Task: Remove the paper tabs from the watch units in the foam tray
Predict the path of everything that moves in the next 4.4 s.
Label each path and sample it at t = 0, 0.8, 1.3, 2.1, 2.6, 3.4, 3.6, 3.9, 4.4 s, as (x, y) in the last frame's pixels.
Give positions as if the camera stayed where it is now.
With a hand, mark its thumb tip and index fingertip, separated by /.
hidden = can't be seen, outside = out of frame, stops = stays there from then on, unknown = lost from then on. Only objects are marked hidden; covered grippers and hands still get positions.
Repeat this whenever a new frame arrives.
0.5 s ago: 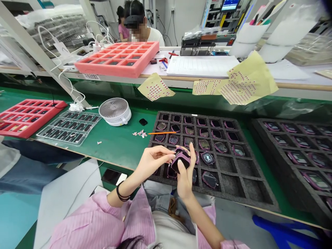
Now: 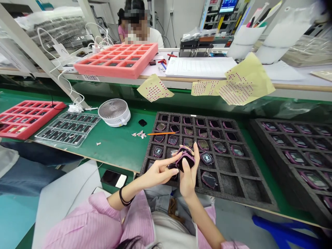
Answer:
stack of purple watch units: (185, 159) (176, 165) (177, 175) (195, 176) (194, 171) (268, 180) (271, 182) (269, 179) (251, 179)
purple watch unit: hidden hidden hidden (154, 150) (156, 148) (235, 161) (232, 160) (234, 159) hidden
left hand: (178, 171)/(181, 154) (181, 173)/(186, 156) (180, 185)/(189, 169) (156, 147)/(162, 140) (160, 146)/(163, 140) (237, 161)/(244, 159) (234, 160)/(242, 158) (234, 164)/(242, 156) (249, 186)/(265, 175)
right hand: (183, 160)/(196, 144) (179, 168)/(177, 146) (171, 179)/(171, 168) (188, 181)/(190, 167) (185, 178)/(188, 163) (254, 179)/(263, 169) (255, 178)/(263, 168) (256, 178)/(262, 167) (264, 179)/(252, 169)

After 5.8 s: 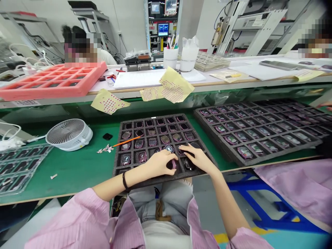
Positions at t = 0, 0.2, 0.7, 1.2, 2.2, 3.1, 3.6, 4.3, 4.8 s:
stack of purple watch units: (171, 164) (159, 165) (157, 170) (160, 172) (134, 172) (120, 173) (126, 165) (139, 161) (139, 160)
left hand: (174, 170)/(176, 160) (164, 168)/(167, 157) (159, 177)/(156, 167) (156, 175)/(163, 168) (136, 180)/(141, 168) (123, 178)/(125, 165) (125, 170)/(123, 156) (110, 147)/(111, 148) (127, 155)/(129, 154)
right hand: (185, 152)/(177, 148) (180, 150)/(174, 145) (170, 153)/(164, 148) (165, 153)/(160, 147) (157, 164)/(151, 157) (124, 176)/(126, 158) (126, 161)/(134, 147) (141, 152)/(139, 144) (144, 157)/(146, 143)

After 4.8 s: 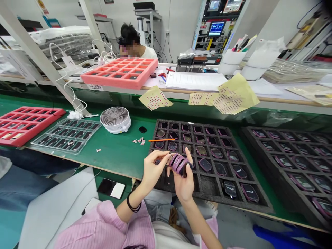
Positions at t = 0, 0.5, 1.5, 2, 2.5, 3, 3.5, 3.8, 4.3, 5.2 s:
stack of purple watch units: (179, 164) (180, 171) (221, 179) (212, 173) (216, 175) (204, 175) (203, 174) (200, 174) (201, 174) (189, 166)
left hand: (170, 155)/(171, 154) (171, 167)/(178, 160) (188, 166)/(191, 162) (145, 136)/(144, 135) (142, 135)/(143, 136) (197, 166)/(203, 162) (192, 166)/(199, 160) (191, 166)/(196, 162) (186, 167)/(194, 164) (143, 145)/(141, 144)
right hand: (187, 163)/(188, 148) (183, 173)/(194, 157) (232, 180)/(244, 167) (222, 175)/(230, 161) (226, 176)/(233, 162) (214, 176)/(218, 159) (211, 177)/(223, 161) (203, 179)/(218, 162) (208, 177)/(220, 162) (195, 165)/(203, 151)

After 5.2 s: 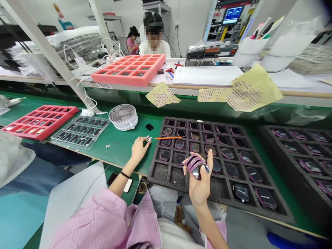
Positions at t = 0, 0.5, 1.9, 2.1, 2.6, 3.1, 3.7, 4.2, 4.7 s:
stack of purple watch units: (196, 165) (195, 165) (171, 175) (177, 172) (180, 171) (180, 176) (184, 177) (203, 165) (208, 170)
left hand: (149, 142)/(147, 141) (151, 140)/(149, 140) (162, 150)/(156, 149) (151, 140)/(150, 138) (165, 151)/(161, 150) (179, 173)/(179, 177) (188, 174)/(179, 164) (194, 168)/(209, 162) (213, 181)/(218, 164)
right hand: (203, 164)/(211, 150) (202, 162)/(208, 148) (172, 167)/(168, 153) (179, 163)/(176, 149) (183, 161)/(172, 150) (180, 164)/(171, 169) (186, 166)/(176, 173) (194, 163)/(213, 148) (214, 172)/(202, 155)

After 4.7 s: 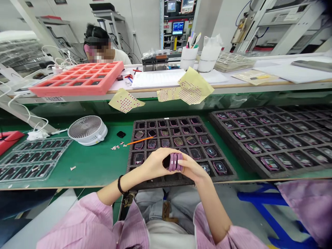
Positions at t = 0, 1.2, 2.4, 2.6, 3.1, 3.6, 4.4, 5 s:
stack of purple watch units: (173, 162) (217, 155) (222, 152) stops
left hand: (179, 170)/(180, 154) (192, 148)/(200, 145) (196, 146)/(200, 152) stops
right hand: (176, 162)/(168, 151) (209, 152)/(214, 146) (213, 150)/(219, 144) stops

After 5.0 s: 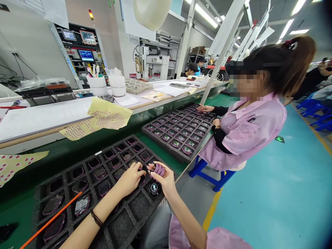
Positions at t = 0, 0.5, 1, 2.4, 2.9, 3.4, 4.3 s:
stack of purple watch units: (159, 169) (159, 168) (160, 170) (153, 180) outside (116, 239) hidden
left hand: (138, 174)/(146, 176) (139, 172)/(145, 174) (139, 174)/(147, 176) (110, 207)/(120, 198) outside outside/(109, 236) (72, 213)/(71, 208)
right hand: (152, 174)/(154, 163) (151, 174)/(155, 162) (152, 175)/(155, 163) (147, 180)/(148, 170) outside (119, 217)/(113, 213) outside

